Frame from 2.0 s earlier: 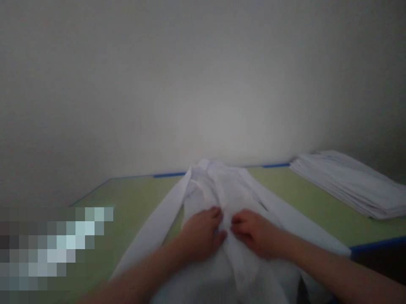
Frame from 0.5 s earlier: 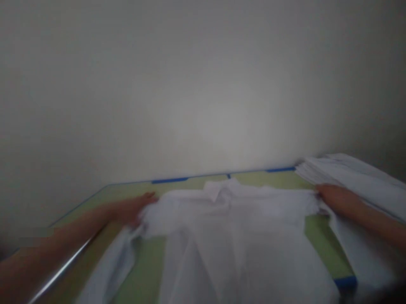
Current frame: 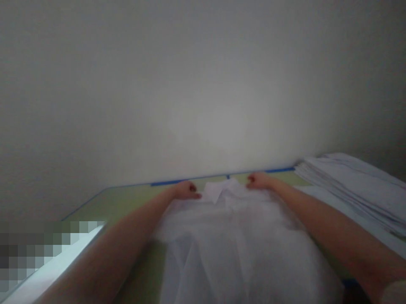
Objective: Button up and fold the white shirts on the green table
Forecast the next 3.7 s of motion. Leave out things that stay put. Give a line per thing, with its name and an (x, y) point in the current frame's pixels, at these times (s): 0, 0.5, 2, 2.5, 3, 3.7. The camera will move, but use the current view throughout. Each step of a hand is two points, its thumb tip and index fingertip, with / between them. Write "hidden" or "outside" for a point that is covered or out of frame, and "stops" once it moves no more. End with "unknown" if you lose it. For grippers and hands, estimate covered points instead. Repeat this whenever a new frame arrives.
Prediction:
white long-sleeved shirt: (238, 245) (235, 233) (245, 266) (248, 283) (248, 275) (238, 245)
left hand: (200, 196)/(196, 194) (202, 160)/(200, 162) outside unknown
right hand: (249, 188)/(250, 186) (245, 165)/(245, 163) outside outside (378, 301)/(363, 293) (305, 192)/(302, 189)

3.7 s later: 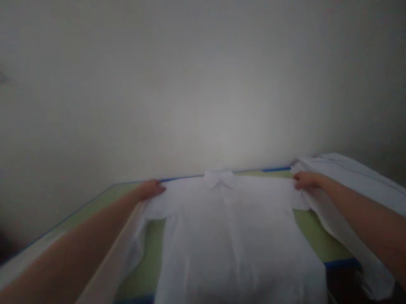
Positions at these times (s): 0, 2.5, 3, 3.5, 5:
white long-sleeved shirt: (233, 236) (243, 235) (233, 233) (229, 226) (226, 227)
left hand: (165, 190)/(161, 190) (266, 204)/(263, 183) (224, 182)/(231, 182) (213, 192)/(216, 184) (216, 192)/(216, 195)

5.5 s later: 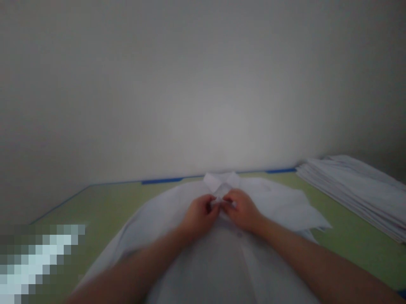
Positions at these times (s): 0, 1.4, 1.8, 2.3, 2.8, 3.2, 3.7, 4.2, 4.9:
right hand: (223, 205)/(224, 206) (223, 213)/(223, 213) (223, 210)/(222, 211) (222, 209)/(221, 207) (219, 209)/(222, 211) (219, 210)/(224, 209) (220, 212)/(223, 214) (221, 215)/(223, 216) (227, 211)/(226, 213)

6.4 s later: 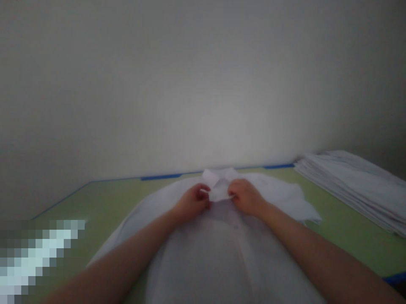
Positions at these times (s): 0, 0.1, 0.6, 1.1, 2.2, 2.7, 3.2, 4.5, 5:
white long-sleeved shirt: (230, 240) (230, 240) (230, 240) (230, 241) (234, 254) (236, 254) (244, 259) (233, 238) (235, 234)
right hand: (233, 197)/(231, 199) (228, 200)/(229, 199) (221, 202)/(223, 204) (220, 212)/(221, 210) (219, 234)/(219, 233) (221, 232)/(224, 230) (222, 217)/(219, 213) (239, 183)/(237, 174) (242, 181)/(237, 175)

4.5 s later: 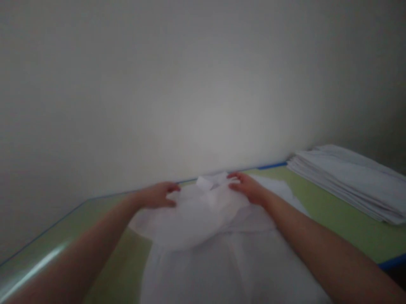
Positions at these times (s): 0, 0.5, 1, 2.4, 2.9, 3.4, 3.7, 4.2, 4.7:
left hand: (176, 205)/(183, 194) (224, 188)/(223, 178) (223, 198)/(228, 185) (221, 183)/(215, 190) (223, 188)/(226, 189) (223, 188)/(224, 190) (223, 188)/(224, 191) (221, 188)/(224, 190) (220, 190)/(221, 193)
right hand: (229, 187)/(228, 178) (232, 186)/(228, 180) (228, 192)/(234, 186) (225, 190)/(228, 195) (225, 190)/(223, 189) (226, 189)/(228, 194) (226, 189)/(229, 195) stops

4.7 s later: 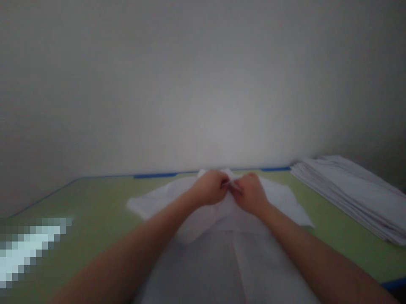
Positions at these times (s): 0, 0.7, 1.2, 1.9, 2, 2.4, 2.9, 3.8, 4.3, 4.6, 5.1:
left hand: (225, 187)/(226, 190) (228, 192)/(232, 190) (230, 190)/(229, 190) (228, 184)/(228, 185) (227, 183)/(227, 184) (226, 183)/(228, 185) (227, 181)/(229, 182) (239, 187)/(235, 187) (243, 188)/(234, 202) (222, 192)/(219, 188) (175, 210)/(173, 203)
right hand: (230, 188)/(235, 193) (231, 191)/(228, 187) (231, 190)/(234, 190) (231, 187)/(234, 191) (232, 189)/(236, 194) (235, 179)/(233, 181) (235, 183)/(233, 184) (246, 173)/(239, 177) (237, 185)/(239, 190) (249, 169)/(248, 182) (262, 184)/(272, 179)

